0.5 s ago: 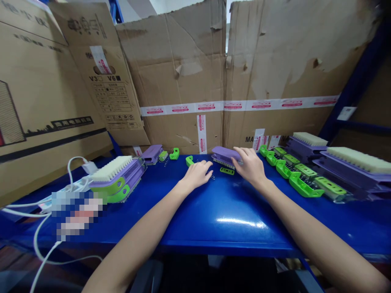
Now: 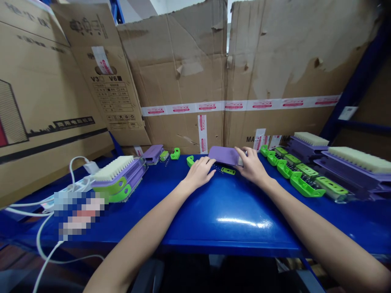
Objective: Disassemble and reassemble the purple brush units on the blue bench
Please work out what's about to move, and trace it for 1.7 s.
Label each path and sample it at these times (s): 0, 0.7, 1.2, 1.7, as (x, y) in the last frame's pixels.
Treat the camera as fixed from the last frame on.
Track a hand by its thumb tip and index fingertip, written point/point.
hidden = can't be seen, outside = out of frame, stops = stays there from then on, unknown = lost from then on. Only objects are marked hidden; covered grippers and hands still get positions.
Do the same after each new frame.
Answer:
purple brush body: (224, 156) (217, 160) (214, 157) (215, 155)
left hand: (215, 170)/(216, 161) (208, 166)/(212, 151) (210, 166)/(213, 156) (210, 169)/(212, 155)
right hand: (235, 164)/(235, 147) (232, 167)/(218, 157) (229, 166)/(229, 150) (232, 161)/(240, 148)

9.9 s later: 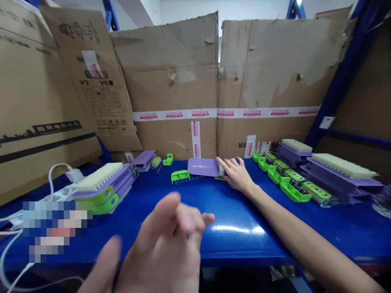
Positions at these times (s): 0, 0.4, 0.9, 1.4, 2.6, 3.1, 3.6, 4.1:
purple brush body: (203, 167) (203, 166) (203, 167) (202, 164) (197, 164) stops
clear holder with white insert: (221, 169) (221, 168) (220, 167) (220, 166) (216, 164) stops
left hand: (148, 201)/(170, 183) (189, 168)/(203, 163) (210, 159)/(207, 164) (217, 171)/(214, 158) (217, 162)/(215, 156) (218, 163)/(217, 159) stops
right hand: (224, 172)/(217, 158) (224, 174)/(217, 158) (224, 174)/(216, 158) (236, 166)/(232, 153) (231, 166)/(226, 163) (234, 164)/(229, 164) (231, 166)/(227, 168) (229, 171)/(227, 172)

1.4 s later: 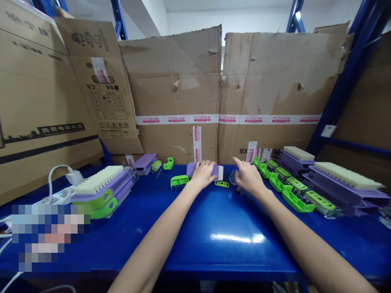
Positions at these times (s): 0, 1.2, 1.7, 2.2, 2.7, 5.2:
clear holder with white insert: (221, 173) (217, 170) (216, 170) (217, 171) (216, 170) (232, 174)
left hand: (218, 177)/(215, 164) (218, 169)/(216, 162) stops
right hand: (237, 172)/(233, 159) (232, 172)/(227, 169) (235, 170)/(230, 171) (233, 173)/(228, 175) (230, 177)/(229, 178) (229, 173)/(233, 160)

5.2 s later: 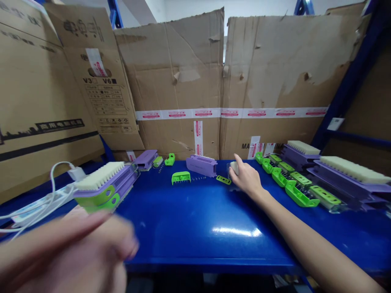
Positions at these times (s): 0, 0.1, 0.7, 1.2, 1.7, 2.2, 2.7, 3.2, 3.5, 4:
purple brush body: (202, 166) (202, 166) (203, 163) (203, 159) stops
clear holder with white insert: (234, 169) (233, 169) (227, 167) (226, 166) (226, 165) (225, 164) (225, 166) (226, 170) stops
right hand: (231, 168)/(235, 155) (232, 168)/(235, 156) (229, 164)/(231, 160) (231, 167)/(230, 160) (226, 166)/(227, 157) (226, 166)/(228, 163) (226, 167)/(228, 168) (225, 171)/(225, 162) (227, 172)/(225, 166) (226, 173)/(225, 165)

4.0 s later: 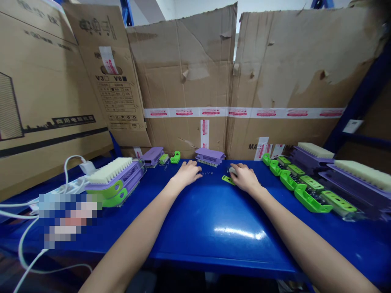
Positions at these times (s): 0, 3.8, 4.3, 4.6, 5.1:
left hand: (201, 175)/(200, 172) (197, 172)/(195, 168) (197, 172)/(195, 168) (197, 172)/(196, 168) (200, 167)/(202, 164)

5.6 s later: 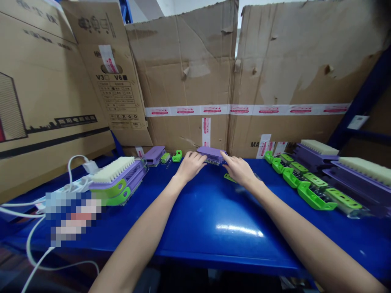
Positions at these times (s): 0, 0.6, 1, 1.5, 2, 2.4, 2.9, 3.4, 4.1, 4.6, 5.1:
green end cap: hidden (192, 166) (193, 165) (196, 163) (198, 162) (196, 163) (196, 163) (197, 162) (201, 166) (203, 166) (208, 167)
metal coil spring: hidden hidden hidden hidden (211, 170) (215, 172) (218, 175) (219, 177) (220, 177) (211, 186) (211, 186)
left hand: (206, 163)/(207, 158) (191, 158)/(189, 159) (192, 168)/(192, 162) (198, 168)/(194, 161) (194, 163)/(193, 162) (197, 168)/(193, 164) (196, 167)/(193, 164) (191, 168)/(193, 161) (195, 170)/(197, 164) (197, 169)/(198, 160) (207, 168)/(203, 159)
right hand: (225, 165)/(220, 152) (238, 161)/(236, 148) (237, 161)/(236, 147) (227, 167)/(226, 152) (219, 177)/(215, 164) (224, 170)/(222, 159) (233, 172)/(227, 166) (230, 177)/(226, 170) (228, 177)/(223, 170) stops

